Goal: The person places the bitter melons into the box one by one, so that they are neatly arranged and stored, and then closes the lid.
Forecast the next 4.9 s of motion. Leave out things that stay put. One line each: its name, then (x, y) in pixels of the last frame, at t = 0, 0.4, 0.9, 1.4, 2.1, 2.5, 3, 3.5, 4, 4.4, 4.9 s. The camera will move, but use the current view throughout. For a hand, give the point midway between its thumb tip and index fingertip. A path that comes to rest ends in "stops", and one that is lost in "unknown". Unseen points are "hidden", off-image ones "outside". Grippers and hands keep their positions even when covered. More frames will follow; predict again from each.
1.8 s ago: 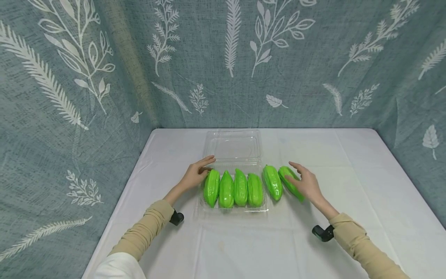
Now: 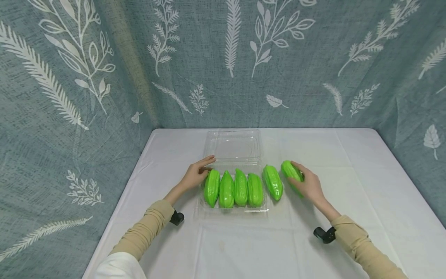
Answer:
green bitter melon: (293, 177) (292, 174) (286, 170) (276, 169) (252, 172) (239, 175) (225, 181) (217, 183) stops
right hand: (280, 168) (281, 165) (275, 162) (266, 160) (243, 160) (230, 163) (217, 168) stops

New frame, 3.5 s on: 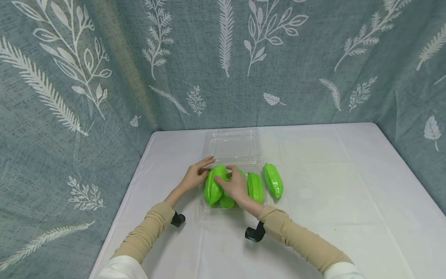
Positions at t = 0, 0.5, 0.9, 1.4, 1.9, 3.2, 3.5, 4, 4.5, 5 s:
right hand: (212, 170) (212, 172) (212, 172) (215, 171) (223, 169) (265, 158) (266, 162) (264, 168) (262, 172) (261, 172)

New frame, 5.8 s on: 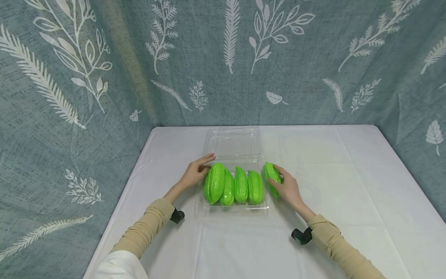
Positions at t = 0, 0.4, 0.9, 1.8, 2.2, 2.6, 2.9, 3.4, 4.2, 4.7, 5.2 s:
green bitter melon: (273, 179) (274, 177) (281, 168) (278, 162) (271, 162) (266, 163) (261, 166) (255, 170) (248, 179) stops
right hand: (262, 171) (263, 169) (270, 159) (267, 154) (261, 154) (256, 155) (251, 157) (246, 161) (238, 169) stops

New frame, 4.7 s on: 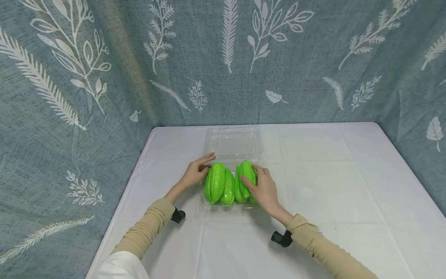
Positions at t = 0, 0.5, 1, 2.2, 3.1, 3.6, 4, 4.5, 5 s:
green bitter melon: (217, 181) (217, 181) (217, 181) (217, 181) (217, 181) (220, 180) (231, 167) (235, 163) (235, 163)
green bitter melon: (247, 179) (247, 179) (248, 180) (248, 180) (248, 180) (250, 180) (260, 166) (263, 163) (263, 163)
clear plastic box with hinged lid: (233, 176) (233, 176) (233, 176) (234, 175) (235, 184) (237, 183) (247, 168) (250, 165) (250, 165)
left hand: (204, 162) (204, 161) (204, 159) (198, 150) (193, 162) (203, 163) (212, 151) (207, 152) (211, 186)
right hand: (238, 170) (238, 169) (244, 162) (253, 152) (259, 165) (262, 164) (272, 174) (272, 188) (271, 187)

